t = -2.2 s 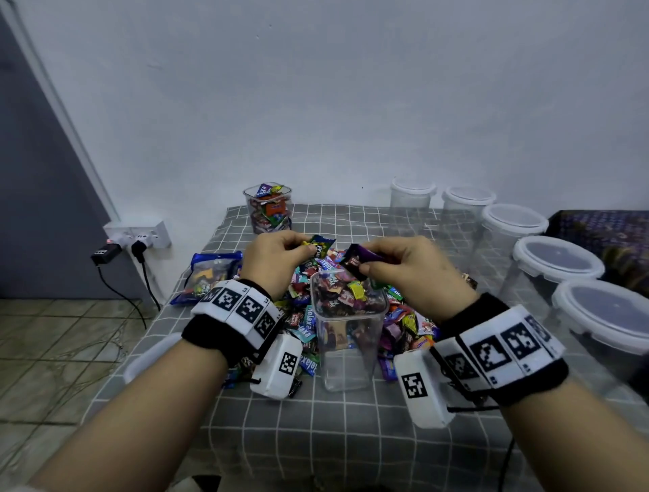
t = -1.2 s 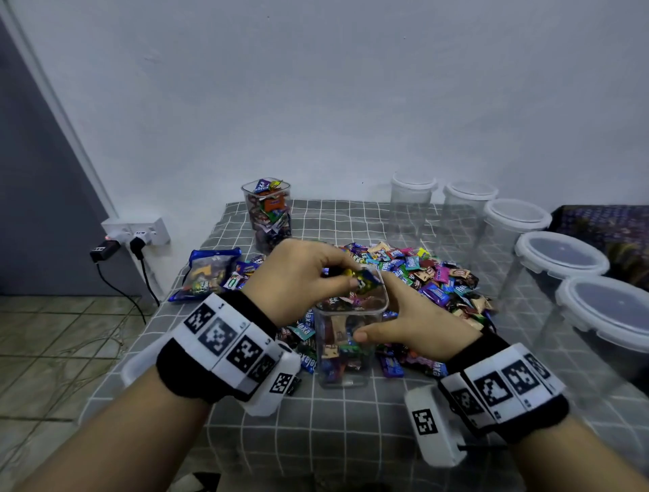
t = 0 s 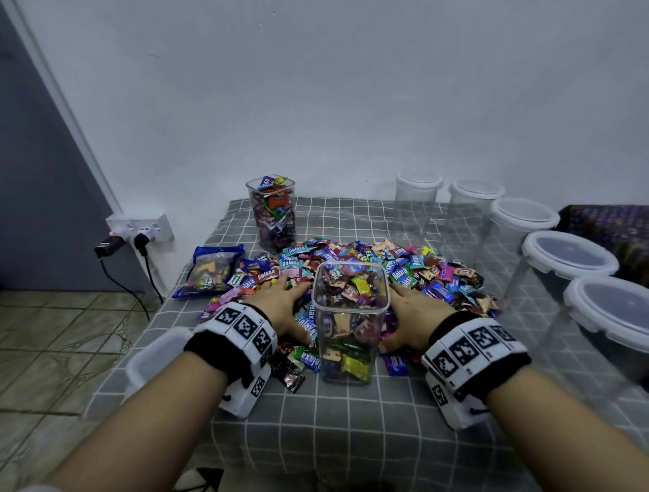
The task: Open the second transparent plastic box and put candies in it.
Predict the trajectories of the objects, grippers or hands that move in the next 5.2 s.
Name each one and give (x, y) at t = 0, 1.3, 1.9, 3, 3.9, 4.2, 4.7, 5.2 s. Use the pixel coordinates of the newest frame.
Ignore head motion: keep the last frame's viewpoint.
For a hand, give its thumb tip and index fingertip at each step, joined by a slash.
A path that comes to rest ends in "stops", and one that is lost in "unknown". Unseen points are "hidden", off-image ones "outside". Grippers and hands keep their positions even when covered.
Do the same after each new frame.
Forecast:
handful of blue and mixed candies: hidden hidden (296, 278) (292, 245) hidden hidden hidden hidden
left hand: (308, 343)/(309, 285) (306, 291)/(295, 298) (303, 274)/(301, 271) (288, 247)/(289, 238) (342, 264)/(351, 237) (269, 261)/(251, 252) (268, 295)/(247, 314) (293, 311)/(284, 310)
right hand: (375, 350)/(374, 280) (387, 309)/(381, 309) (406, 268)/(399, 265) (348, 318)/(366, 239) (358, 337)/(374, 253) (396, 326)/(408, 266) (396, 315)/(424, 281) (390, 329)/(384, 304)

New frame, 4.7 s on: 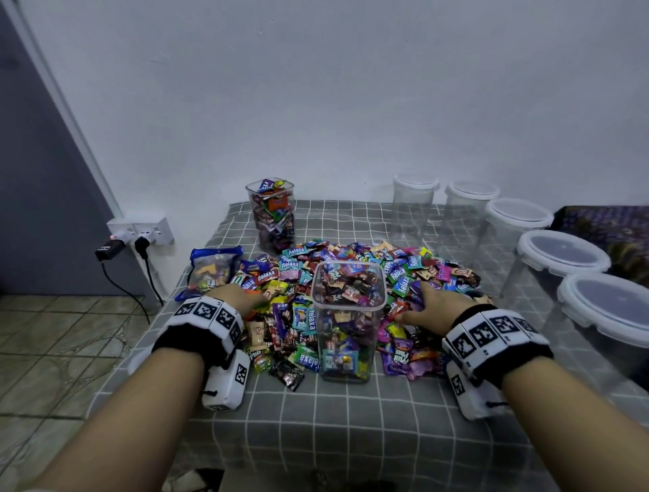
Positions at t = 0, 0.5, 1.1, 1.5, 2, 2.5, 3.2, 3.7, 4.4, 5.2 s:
handful of red and dark candies: hidden hidden hidden (405, 283) (409, 241) (370, 246) hidden hidden hidden hidden
left hand: (268, 296)/(247, 315) (292, 311)/(284, 310) (290, 288)/(288, 291) (294, 273)/(293, 275) (296, 270)/(296, 272) (296, 268)/(297, 269) (295, 266)/(297, 266) (343, 241)/(350, 236) (331, 251)/(344, 244) (293, 355)/(307, 294)
right hand: (394, 314)/(422, 280) (388, 328)/(382, 304) (408, 298)/(403, 299) (413, 284)/(407, 283) (405, 248)/(397, 247) (364, 253)/(356, 248) (346, 295)/(362, 242) (343, 331)/(359, 275) (347, 332)/(362, 274) (403, 361)/(388, 284)

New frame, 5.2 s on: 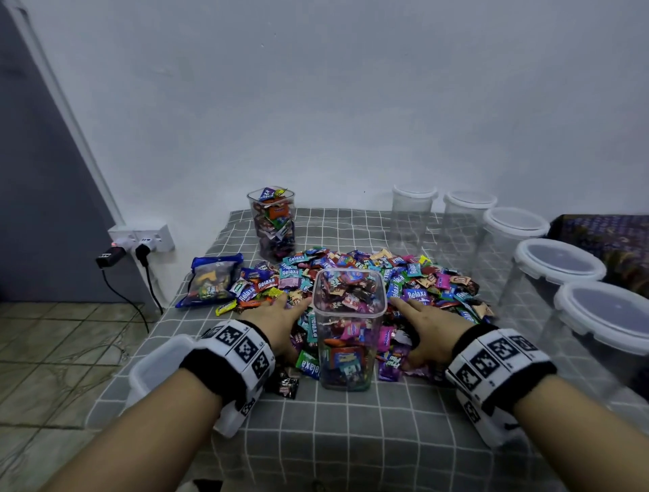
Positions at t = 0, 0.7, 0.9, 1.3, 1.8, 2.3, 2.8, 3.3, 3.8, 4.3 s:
handful of black and yellow candies: hidden (401, 323) (404, 314) (410, 294) (381, 246) (352, 272) hidden hidden hidden hidden
handful of black and blue candies: hidden (303, 315) (300, 305) (299, 289) (300, 288) (300, 288) (281, 260) (327, 273) hidden hidden
left hand: (293, 363)/(307, 302) (297, 309)/(301, 305) (296, 300)/(298, 295) (296, 290)/(297, 287) (297, 285)/(295, 280) (299, 285)/(296, 279) (285, 264)/(286, 257) (342, 275)/(337, 254) (278, 272)/(258, 262) (283, 296)/(246, 293)
right hand: (403, 369)/(387, 292) (400, 323)/(394, 318) (409, 315)/(398, 310) (412, 294)/(403, 291) (384, 244)/(369, 236) (346, 272)/(337, 263) (340, 331)/(366, 250) (346, 333)/(370, 261) stops

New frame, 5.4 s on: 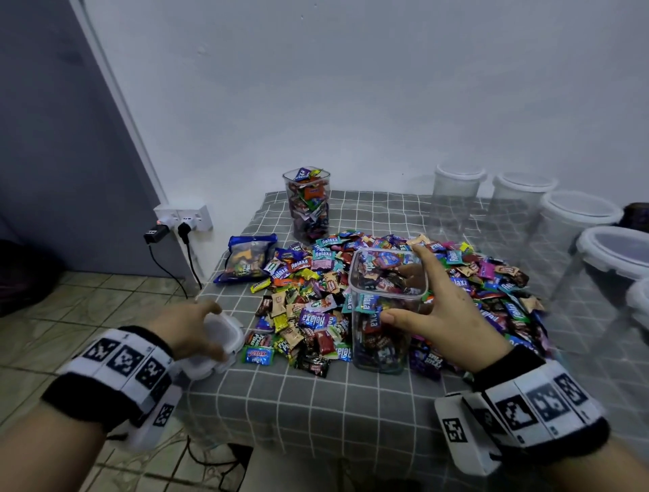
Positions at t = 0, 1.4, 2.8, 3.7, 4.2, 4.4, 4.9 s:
clear square plastic lid: (213, 343) (206, 322) stops
handful of red and mixed candies: hidden hidden (447, 262) (386, 254) hidden hidden hidden
handful of brown and mixed candies: hidden hidden hidden hidden hidden (329, 228) (392, 243)
left hand: (230, 356)/(222, 309) (338, 337)/(321, 273) (319, 278)/(323, 281) (316, 277)/(320, 280) (315, 267)/(320, 270) (320, 232)/(328, 229) (384, 239)/(399, 232)
right hand: (381, 318)/(407, 240) (425, 358)/(435, 285) (455, 271)/(445, 268) (392, 249)/(383, 248) (390, 280)/(404, 228) (374, 316)/(410, 237) (380, 313)/(399, 261)

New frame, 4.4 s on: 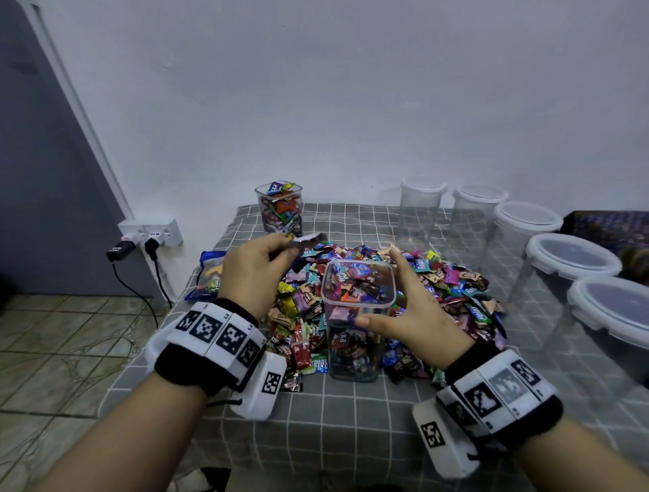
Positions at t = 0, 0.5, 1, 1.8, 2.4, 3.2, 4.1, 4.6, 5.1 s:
handful of brown and mixed candies: (302, 241) (362, 255) hidden hidden hidden hidden hidden hidden hidden
left hand: (293, 246)/(300, 243) (355, 251)/(368, 243) (381, 265)/(385, 251) (302, 316)/(293, 332) (309, 336)/(313, 334) (288, 351)/(284, 356) (327, 278)/(319, 256) (327, 303)/(328, 297) (324, 290)/(327, 288)
right hand: (347, 325)/(379, 248) (353, 322)/(369, 271) (354, 323)/(367, 266) (398, 322)/(427, 347) (388, 336)/(388, 329) (441, 348)/(436, 334) (374, 285)/(383, 258) (372, 309)/(368, 283) (387, 298)/(378, 294)

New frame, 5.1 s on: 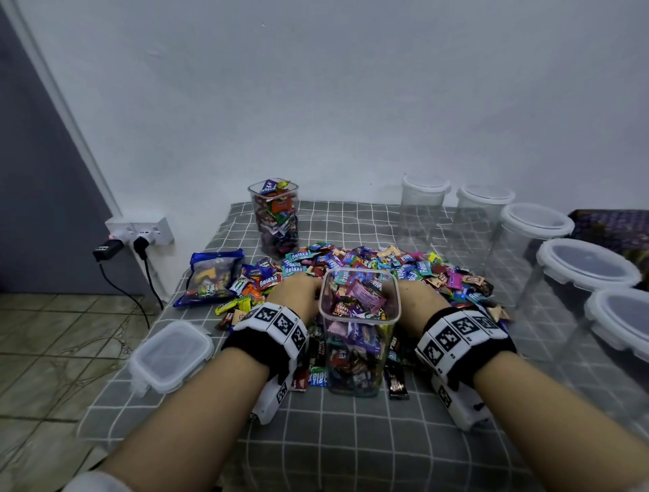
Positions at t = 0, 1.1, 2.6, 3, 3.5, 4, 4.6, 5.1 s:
handful of dark wrapped candies: hidden hidden hidden (308, 276) (309, 234) (369, 262) (366, 296) (366, 296)
left hand: (321, 296)/(324, 293) (321, 279)/(322, 279) (320, 280)/(321, 277) (317, 273)/(318, 275) (308, 234)/(313, 229) (360, 259)/(371, 254) (364, 260)/(380, 256) (308, 273)/(309, 246)
right hand: (388, 303)/(378, 300) (395, 294)/(392, 292) (349, 291)/(353, 251) (351, 339)/(370, 277) (357, 337)/(372, 282) (360, 342)/(371, 280) (358, 339)/(373, 277) (383, 364)/(374, 303)

